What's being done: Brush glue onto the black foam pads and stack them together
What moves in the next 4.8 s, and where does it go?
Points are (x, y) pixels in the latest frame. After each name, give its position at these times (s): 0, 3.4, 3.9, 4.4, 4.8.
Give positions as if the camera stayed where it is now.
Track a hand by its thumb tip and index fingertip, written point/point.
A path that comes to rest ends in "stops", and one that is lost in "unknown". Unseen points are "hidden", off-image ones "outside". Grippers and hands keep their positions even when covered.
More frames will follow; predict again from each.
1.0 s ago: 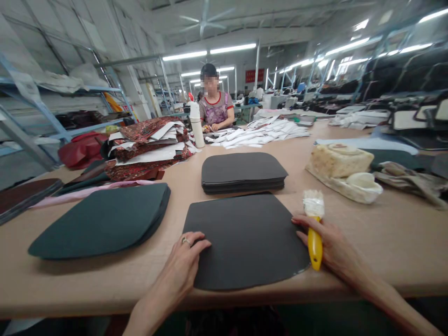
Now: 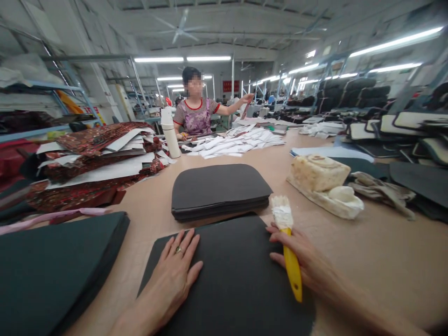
yellow-handled glue brush: (288, 245) (303, 261) (294, 254) (277, 253) (264, 251)
black foam pad: (227, 280) (218, 269) (220, 259) (222, 278) (224, 297)
right hand: (276, 252)/(271, 246) (287, 264)/(281, 256) (289, 259)/(274, 253) unknown

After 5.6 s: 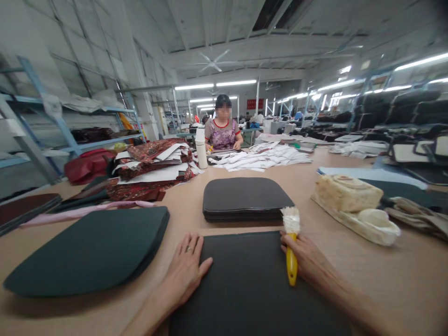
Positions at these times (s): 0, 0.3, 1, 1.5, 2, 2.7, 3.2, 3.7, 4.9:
yellow-handled glue brush: (291, 245) (302, 244) (200, 236) (184, 205) (307, 239) (336, 249) (261, 211) (215, 187) (221, 168)
dark green sheet: (94, 245) (107, 242) (106, 244) (138, 243) (251, 281) (258, 288) (255, 256) stops
left hand: (210, 255)/(204, 237) (147, 250)/(142, 237) (125, 248)/(129, 250) (138, 279)/(142, 256) outside outside/(211, 324) (246, 225)/(245, 207) (244, 232)/(243, 207) (238, 232)/(243, 205)
right hand: (285, 247)/(282, 247) (290, 250)/(287, 243) (179, 250)/(187, 243) (172, 225)/(173, 208) (294, 255)/(292, 240) (321, 257)/(318, 251) unknown

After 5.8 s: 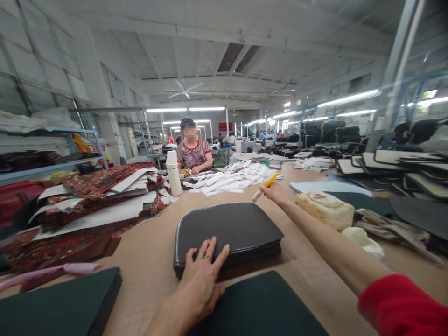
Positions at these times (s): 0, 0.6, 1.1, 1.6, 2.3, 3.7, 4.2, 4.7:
yellow-handled glue brush: (265, 187) (276, 201) (333, 231) (199, 241) (283, 221) (346, 219) (320, 211) (434, 285)
black foam pad: (226, 227) (226, 227) (226, 227) (226, 227) (226, 227) (230, 227) (237, 202) (269, 241)
left hand: (217, 293)/(228, 248) (217, 290)/(228, 247) (206, 259)/(212, 230) (172, 253)/(182, 225) (171, 254)/(185, 228) (217, 257)/(232, 249) (196, 223)/(202, 223) outside/(39, 274)
right hand: (258, 186)/(261, 193) (270, 201)/(271, 207) (303, 226)/(300, 224) (187, 245)/(191, 248) (271, 222)/(281, 230) (327, 213)/(322, 213) (297, 228)/(299, 198) (356, 270)/(350, 247)

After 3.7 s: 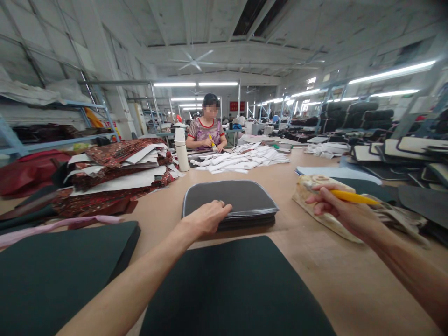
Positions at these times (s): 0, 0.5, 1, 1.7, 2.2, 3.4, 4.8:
yellow-handled glue brush: (337, 195) (315, 187) (389, 237) (363, 308) (355, 311) (346, 309) hidden
black foam pad: (230, 197) (238, 173) (265, 218) outside outside outside outside
left hand: (216, 218)/(229, 214) (199, 186)/(204, 187) (139, 261)/(91, 187) outside/(116, 288) outside/(134, 295) outside/(165, 302) outside/(162, 323)
right hand: (321, 189)/(316, 189) (290, 200)/(297, 175) (327, 225)/(329, 210) (330, 326)/(317, 265) (328, 325)/(314, 275) (330, 326)/(311, 280) unknown

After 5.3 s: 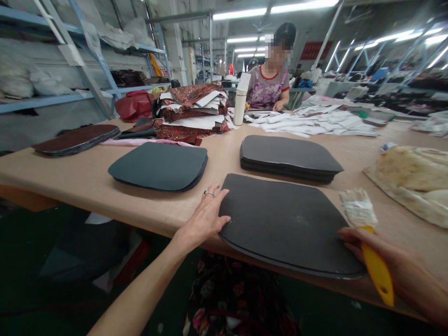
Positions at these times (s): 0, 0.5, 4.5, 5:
black foam pad: (283, 222) (287, 219) (256, 195) (257, 196)
left hand: (227, 218)/(229, 193) (237, 208)/(242, 208) (223, 199)/(229, 195) (223, 200)/(229, 197)

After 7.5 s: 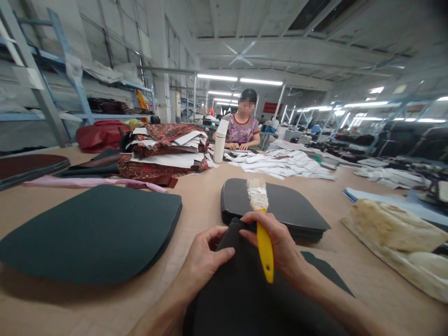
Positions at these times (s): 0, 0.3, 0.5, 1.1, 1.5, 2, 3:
yellow-handled glue brush: (262, 228) (261, 222) (260, 221) (258, 220) (264, 225) (353, 252) (398, 289)
black foam pad: (262, 294) (262, 291) (261, 293) (263, 294) (271, 299) (280, 297) (285, 312)
left hand: (239, 252)/(238, 235) (240, 250)/(239, 233) (237, 241)/(237, 241) (234, 240)/(233, 250) (233, 236)/(231, 244) (228, 232)/(226, 237) (217, 251)/(209, 241)
right hand: (246, 231)/(243, 225) (240, 227)/(242, 221) (239, 227)/(242, 218) (238, 230)/(238, 219) (247, 244)/(242, 223) (329, 265)/(316, 239) (370, 289)/(358, 263)

